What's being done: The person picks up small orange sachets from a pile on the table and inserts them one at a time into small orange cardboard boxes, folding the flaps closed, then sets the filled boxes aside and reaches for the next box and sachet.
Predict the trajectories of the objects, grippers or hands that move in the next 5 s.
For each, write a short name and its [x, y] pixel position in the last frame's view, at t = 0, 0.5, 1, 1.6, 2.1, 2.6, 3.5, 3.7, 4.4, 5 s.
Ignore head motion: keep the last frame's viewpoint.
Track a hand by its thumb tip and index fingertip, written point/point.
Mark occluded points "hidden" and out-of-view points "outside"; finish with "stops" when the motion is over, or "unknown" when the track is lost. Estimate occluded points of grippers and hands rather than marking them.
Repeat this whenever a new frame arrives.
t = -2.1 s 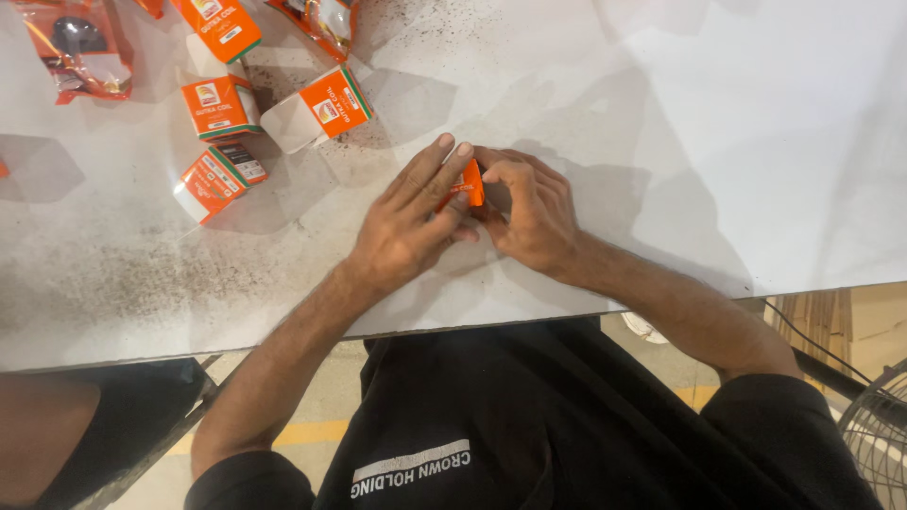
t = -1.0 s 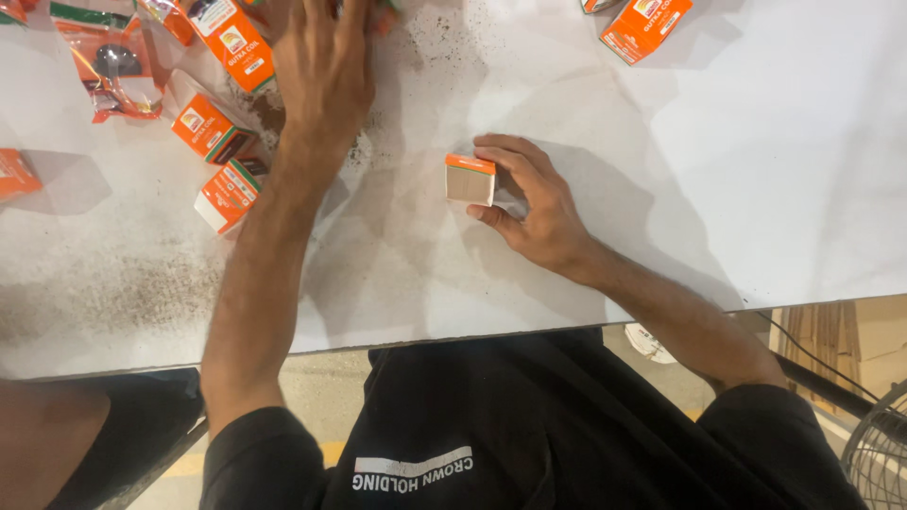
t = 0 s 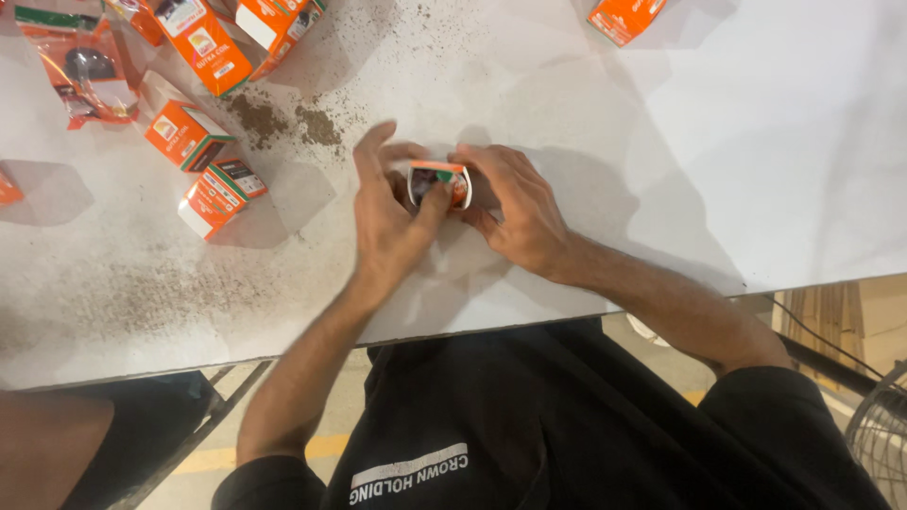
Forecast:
small orange cardboard box: [439, 187] [434, 181] [438, 178] outside stops
small orange cardboard box: [220, 198] [220, 198] [220, 198] [207, 188] [418, 175] [445, 167] [440, 177] [433, 180] [426, 177] [445, 183]
orange and green plastic sachet: hidden hidden hidden hidden hidden [432, 230] [439, 169] [433, 175] hidden hidden
left hand: [437, 186]/[407, 151] [418, 179]/[430, 158] [445, 208]/[427, 190] [258, 214]/[214, 185] unknown
right hand: [458, 213]/[461, 151] [456, 202]/[441, 175] [460, 198]/[472, 168] [415, 192]/[430, 113] [431, 202]/[425, 134] [452, 203]/[449, 139] [454, 210]/[446, 151] [455, 211]/[453, 145] [445, 203]/[434, 176] [446, 205]/[468, 163]

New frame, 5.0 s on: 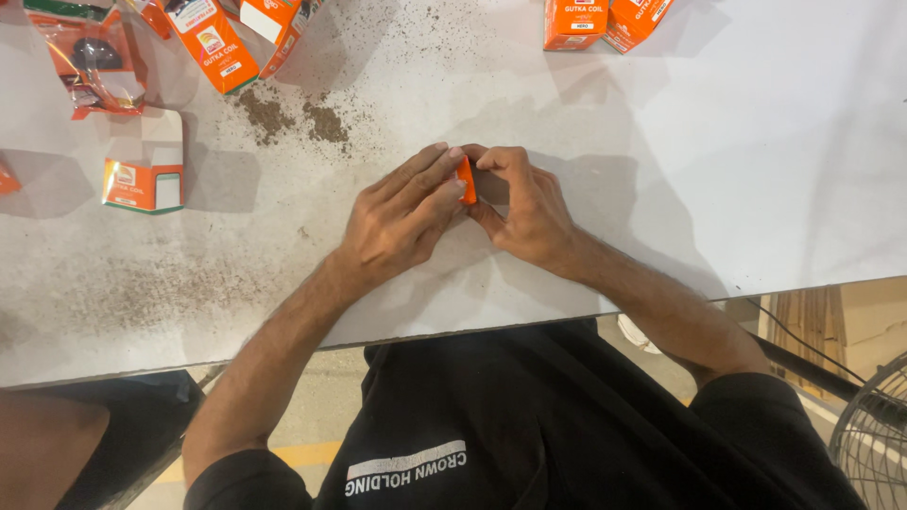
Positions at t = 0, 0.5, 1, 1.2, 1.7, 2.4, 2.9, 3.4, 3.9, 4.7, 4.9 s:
small orange cardboard box: [462, 181] [457, 182] [554, 31] stops
small orange cardboard box: [213, 44] [213, 44] [213, 43] [382, 165] [411, 174] [405, 173] [392, 169] [396, 166] [407, 171] outside outside
small orange cardboard box: [275, 20] [275, 20] [275, 20] [275, 20] [275, 20] [275, 20] [275, 20] [275, 20] [275, 20] [409, 85] [421, 125]
orange and green plastic sachet: [91, 58] [91, 58] [91, 58] [91, 58] [284, 157] [420, 176] [390, 167] hidden hidden hidden hidden
left hand: [458, 204]/[450, 188] [451, 205]/[446, 204] [212, 90]/[222, 31] [296, 135]/[287, 97] [296, 154]/[264, 131] [423, 176]/[406, 156] [395, 168]/[389, 146] [393, 170]/[393, 145] [407, 192]/[395, 187] [362, 82]/[360, 50] [311, 85]/[302, 54]
right hand: [462, 202]/[486, 163] [467, 198]/[464, 155] [421, 190]/[432, 121] [396, 194]/[382, 125] [415, 204]/[412, 145] [425, 204]/[416, 150] [417, 224]/[406, 155] [424, 194]/[415, 167] [424, 195]/[429, 155] [435, 140]/[442, 66] [419, 151]/[411, 87]

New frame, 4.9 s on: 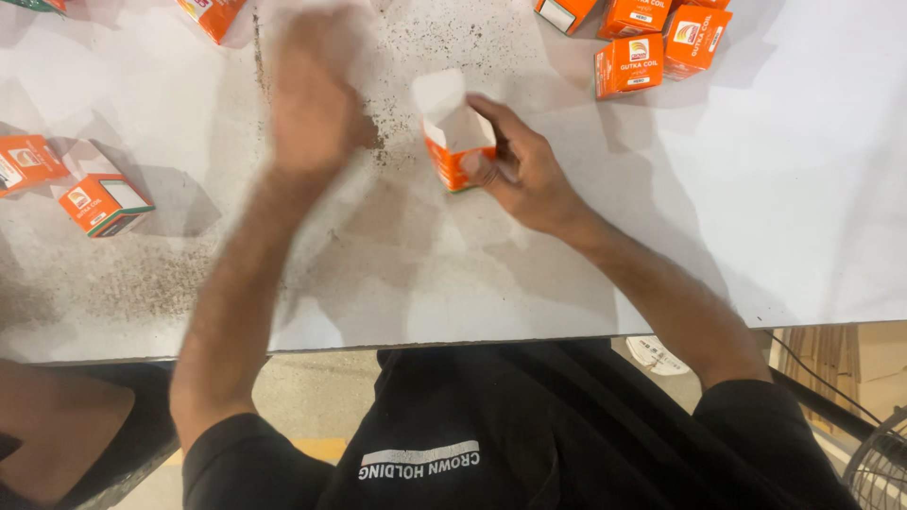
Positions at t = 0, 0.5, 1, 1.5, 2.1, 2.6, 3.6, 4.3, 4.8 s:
small orange cardboard box: [458, 142] [456, 164] [451, 166] [457, 162] [440, 179] [445, 169] [460, 180] [558, 65] outside
small orange cardboard box: hidden hidden hidden [268, 29] [268, 29] [268, 29] [268, 29] [268, 29] [295, 69]
orange and green plastic sachet: [211, 17] [358, 164] [455, 170] [464, 182] [444, 185] [447, 173] hidden hidden hidden
left hand: [361, 100]/[357, 71] [376, 164]/[361, 116] [462, 197]/[448, 166] [449, 188]/[457, 167] [433, 179]/[439, 152] [446, 162]/[437, 151] [452, 209]/[453, 189] [363, 83]/[333, 49] [373, 80]/[372, 43]
right hand: [461, 170]/[456, 108] [459, 197]/[462, 141] [465, 203]/[467, 150] [464, 210]/[472, 150] [457, 221]/[466, 161] [455, 210]/[469, 140] [468, 203]/[486, 178] [511, 123]/[570, 68] [464, 158]/[466, 84]

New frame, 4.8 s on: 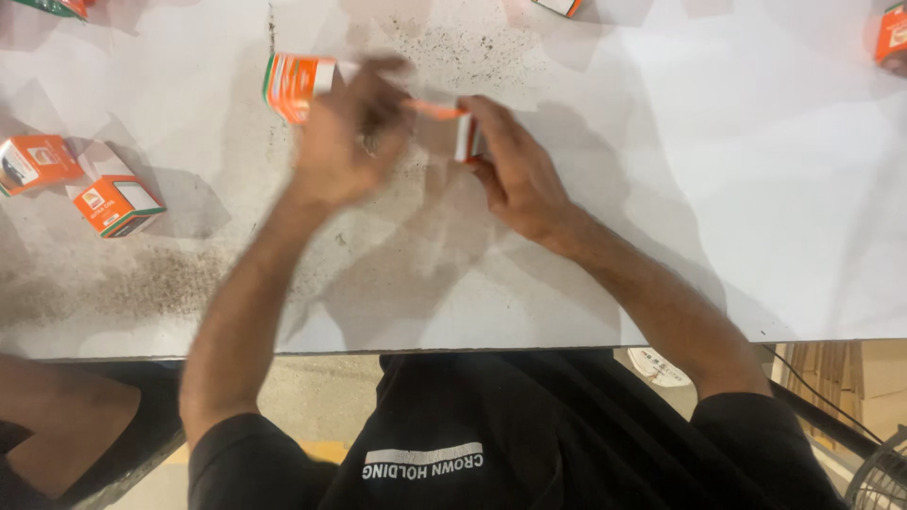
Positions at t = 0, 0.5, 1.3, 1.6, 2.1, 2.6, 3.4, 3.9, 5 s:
small orange cardboard box: [444, 130] [446, 169] [448, 166] [442, 165] [444, 173] [467, 179] hidden hidden hidden
small orange cardboard box: [300, 86] [287, 118] [287, 118] [287, 118] [287, 118] [287, 118] [490, 147] [473, 164] [453, 166]
right hand: [460, 167]/[462, 98] [456, 201]/[461, 144] [462, 205]/[466, 149] [460, 199]/[464, 147] [463, 197]/[467, 182] [478, 199]/[493, 176] [486, 169]/[475, 120] [466, 198]/[478, 134] [462, 200]/[474, 140]

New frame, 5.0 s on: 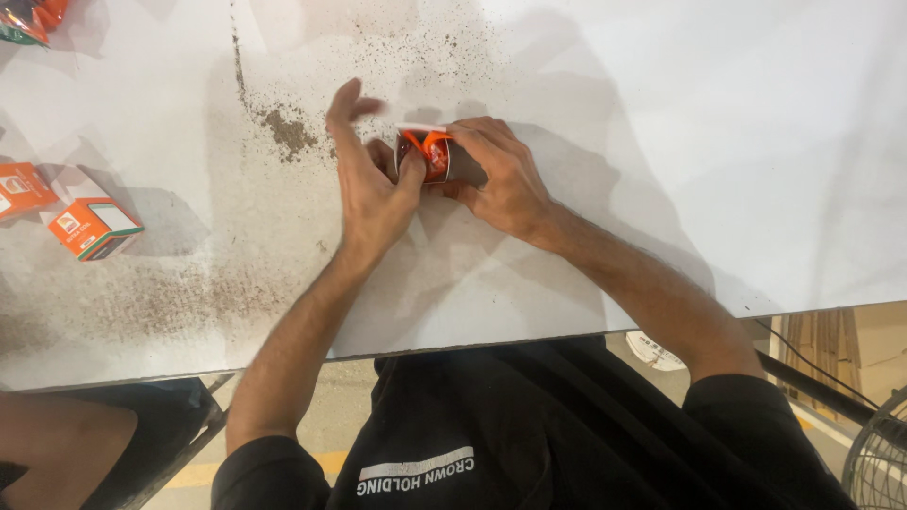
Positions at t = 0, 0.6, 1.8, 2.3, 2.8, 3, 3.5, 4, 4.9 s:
small orange cardboard box: hidden hidden hidden hidden [457, 96] [450, 115] [442, 152] [429, 142] [435, 153]
orange and green plastic sachet: hidden hidden hidden hidden hidden [326, 55] [432, 149] [433, 145] hidden
left hand: [405, 150]/[405, 137] [402, 154]/[412, 148] [443, 213]/[434, 189] unknown
right hand: [438, 190]/[443, 128] [437, 183]/[429, 143] [436, 197]/[444, 118] [477, 127]/[530, 38] [463, 143]/[484, 75] [460, 153]/[473, 88] [455, 179]/[454, 121] [455, 182]/[452, 120] [462, 173]/[451, 152]

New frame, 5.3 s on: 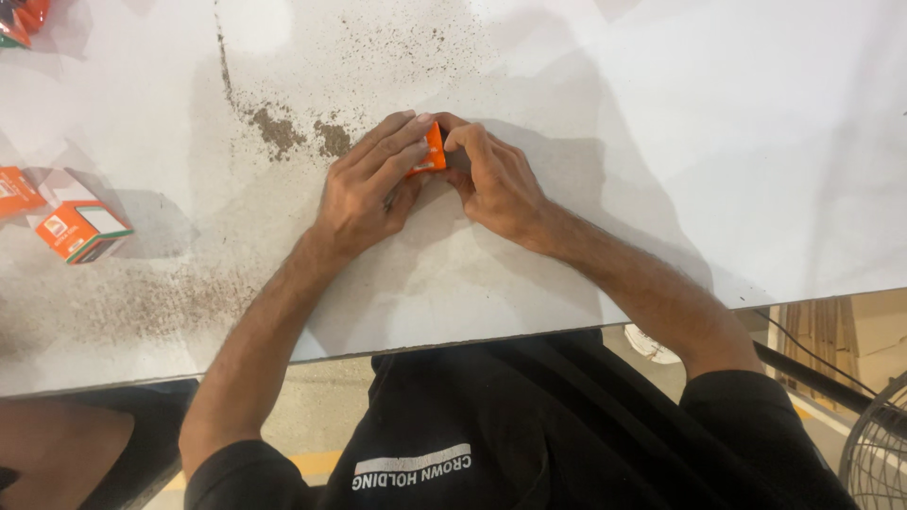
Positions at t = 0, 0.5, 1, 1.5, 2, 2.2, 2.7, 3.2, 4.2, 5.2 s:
small orange cardboard box: [429, 147] [429, 144] [520, 25] outside outside hidden hidden hidden hidden hidden
small orange cardboard box: [82, 227] [82, 227] [82, 227] [449, 91] [422, 130] [422, 141] [414, 139] [416, 139] [427, 153] hidden
orange and green plastic sachet: hidden hidden hidden hidden outside [362, 139] [416, 141] [413, 136] hidden hidden
left hand: [430, 179]/[426, 152] [431, 173]/[424, 160] [273, 155]/[219, 134] [422, 142]/[404, 37] outside [370, 142]/[359, 128] [422, 154]/[421, 145] [408, 134]/[404, 125] [431, 176]/[419, 158] unknown
right hand: [448, 169]/[456, 146] [446, 167]/[458, 144] [481, 106]/[506, 34] [435, 146]/[449, 76] [428, 171]/[438, 112] [427, 175]/[431, 122] [429, 178]/[434, 120] [433, 175]/[428, 122] [442, 181]/[453, 148] [459, 127]/[472, 53]

